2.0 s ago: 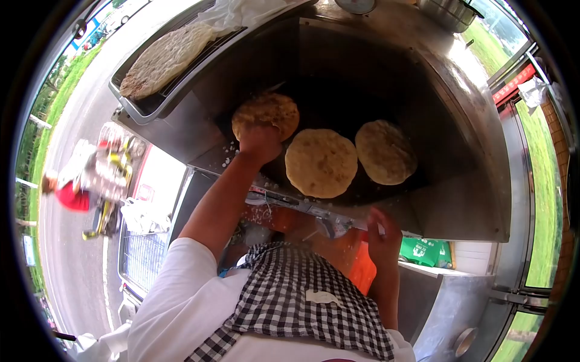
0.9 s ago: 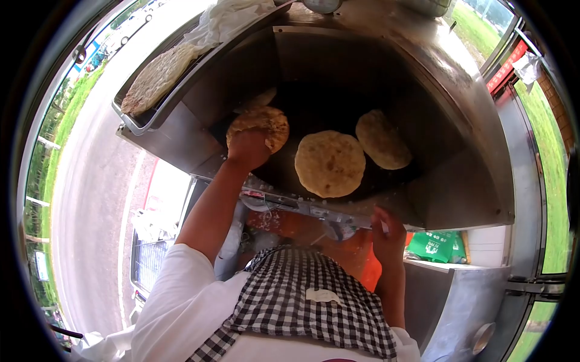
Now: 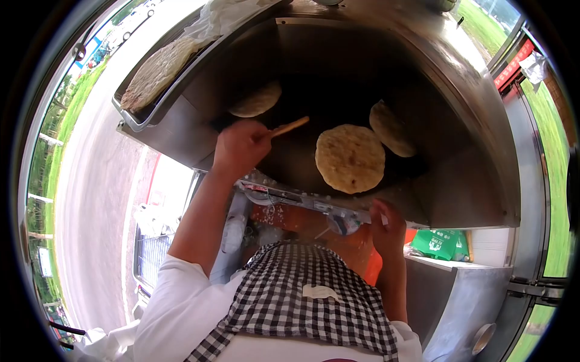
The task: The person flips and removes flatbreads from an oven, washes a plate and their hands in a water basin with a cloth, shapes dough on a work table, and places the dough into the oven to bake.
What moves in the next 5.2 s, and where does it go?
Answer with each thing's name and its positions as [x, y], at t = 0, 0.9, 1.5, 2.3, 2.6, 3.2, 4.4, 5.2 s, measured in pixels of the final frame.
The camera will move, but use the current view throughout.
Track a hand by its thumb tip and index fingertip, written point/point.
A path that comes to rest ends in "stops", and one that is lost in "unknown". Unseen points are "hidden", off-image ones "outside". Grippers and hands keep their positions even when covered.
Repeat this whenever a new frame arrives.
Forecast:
browned round flatbread: [283, 129] [309, 129] [319, 119] [327, 113] [334, 101] stops
pale round flatbread: [256, 100] [256, 100] [256, 100] [256, 100] [256, 100] [256, 100] [256, 100] [279, 128]
left hand: [266, 136]/[265, 131] [295, 146]/[292, 126] [309, 130]/[308, 115] [320, 166]/[324, 145] [289, 164]/[291, 147] [272, 158]/[271, 144] [258, 153]/[256, 140] [271, 146]/[269, 131]
right hand: [373, 210]/[376, 203] [375, 212]/[378, 204] [374, 211]/[378, 203] [371, 210]/[375, 201] [368, 209]/[372, 200] [360, 205]/[364, 196] stops

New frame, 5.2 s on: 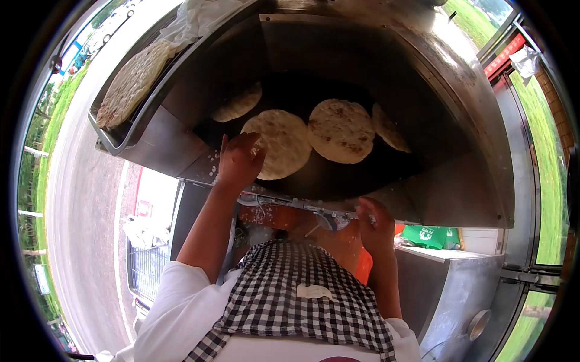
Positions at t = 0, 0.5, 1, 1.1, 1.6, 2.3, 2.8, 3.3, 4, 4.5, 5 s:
pale round flatbread: [276, 144] [282, 145] [289, 149] [289, 149] [298, 152] [308, 160] [382, 162] stops
left hand: [262, 151]/[258, 135] [284, 166]/[284, 133] [277, 160]/[284, 133] [286, 153]/[289, 129] [309, 143]/[313, 126] [309, 155]/[313, 138] [242, 180]/[239, 169] [227, 212]/[226, 201] [221, 249]/[220, 239] [270, 250]/[271, 239] [287, 252]/[291, 244]
right hand: [360, 208]/[363, 199] [358, 208]/[362, 200] [358, 210]/[362, 201] [357, 208]/[361, 199] [358, 210]/[361, 201] [364, 215]/[368, 206] [352, 216]/[354, 205] [343, 236]/[347, 225] [327, 289]/[332, 280] [367, 298]/[372, 291] [382, 286]/[386, 280]

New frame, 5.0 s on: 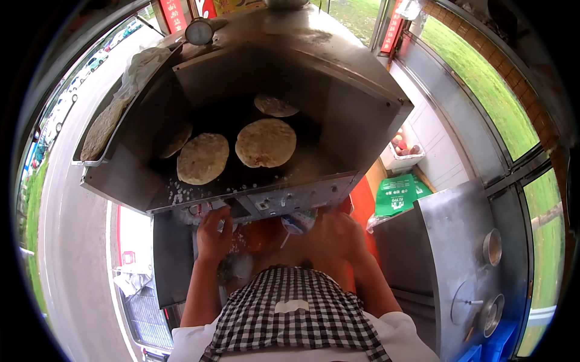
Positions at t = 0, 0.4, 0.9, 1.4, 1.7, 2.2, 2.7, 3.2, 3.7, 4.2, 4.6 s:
golden round flatbread: [176, 140] [176, 140] [176, 140] [176, 140] [176, 140] [176, 140] [176, 140] [176, 140] [185, 156] [192, 156] [196, 158]
left hand: [227, 219]/[226, 208] [246, 230]/[244, 222] [264, 212]/[266, 215] [268, 198]/[270, 205] [268, 199]/[268, 208] [273, 215]/[270, 220] [243, 240]/[243, 237] [183, 190]/[176, 184] [194, 161]/[184, 153] [190, 168]/[194, 155] [192, 167]/[197, 158]
right hand: [326, 224]/[328, 217] [331, 225]/[332, 220] [347, 233]/[348, 229] [356, 237]/[358, 235] [348, 234]/[349, 232] [342, 230]/[345, 227] [332, 227]/[331, 225] [304, 224]/[303, 221] [298, 228]/[300, 225] [295, 231]/[297, 228] [290, 227]/[292, 224]

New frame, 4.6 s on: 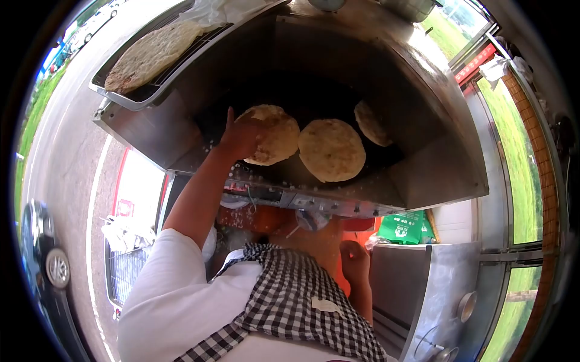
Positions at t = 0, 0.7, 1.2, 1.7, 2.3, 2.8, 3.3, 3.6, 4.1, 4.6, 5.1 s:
golden round flatbread: [267, 135] [268, 140] [275, 142] [286, 141] [290, 153] [315, 139] [299, 154] [210, 31] [148, 52] stops
left hand: [255, 141]/[264, 132] [248, 126]/[250, 118] [261, 143]/[259, 138] [256, 151]/[256, 144] [269, 187]/[274, 180] [296, 142]/[297, 144] [302, 125]/[297, 129] [121, 18]/[118, 17] [114, 90]/[96, 82] [161, 142]/[155, 141] [256, 184]/[250, 188]
right hand: [344, 247]/[345, 244] [349, 254]/[349, 250] [347, 247]/[348, 244] [354, 252]/[355, 248] [352, 246]/[353, 243] [354, 246]/[355, 243] [353, 249]/[354, 246] [353, 248]/[352, 249] [344, 246]/[344, 243] [342, 248]/[343, 246] [353, 256]/[353, 252]

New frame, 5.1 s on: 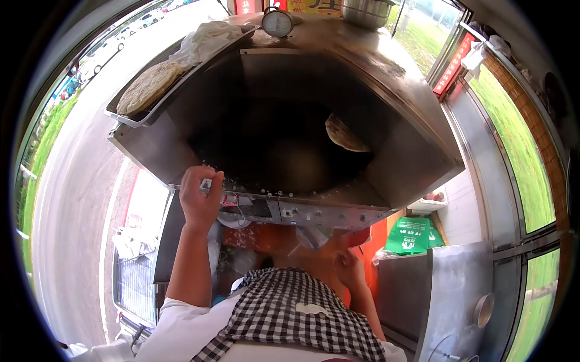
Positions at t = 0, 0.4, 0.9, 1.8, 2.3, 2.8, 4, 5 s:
left hand: [218, 174]/[212, 175] [244, 208]/[241, 206] [260, 226]/[257, 219] [260, 243]/[261, 236] [323, 280]/[326, 271] [330, 288]/[331, 278] [312, 287]/[310, 288] [425, 360]/[424, 357]
right hand: [336, 256]/[337, 253] [343, 263]/[343, 260] [346, 268]/[347, 267] [322, 297]/[324, 295] [367, 312]/[367, 309] [397, 330]/[395, 329] outside outside

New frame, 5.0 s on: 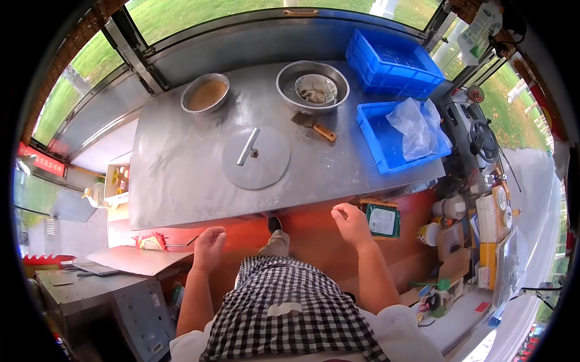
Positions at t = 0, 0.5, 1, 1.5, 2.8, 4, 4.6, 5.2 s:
white patterned plate: [315, 91] [315, 91] [315, 91] [313, 89] [309, 81] [311, 80] [307, 70] [305, 68]
gray dishcloth: [314, 95] [314, 95] [307, 91] [320, 81] [311, 79] [302, 83] [303, 78] [310, 83]
left hand: [223, 234]/[223, 231] [244, 128]/[243, 125] [287, 86]/[284, 86] [299, 86]/[290, 84] [293, 77]/[292, 72] [293, 76]/[295, 70] [289, 68]/[292, 61] [287, 67]/[290, 59]
right hand: [335, 212]/[336, 209] [332, 121]/[334, 116] [310, 92]/[310, 86] [323, 76]/[322, 73] [313, 79]/[311, 72] [305, 79]/[301, 76] [307, 73]/[304, 71] [314, 78]/[311, 77]

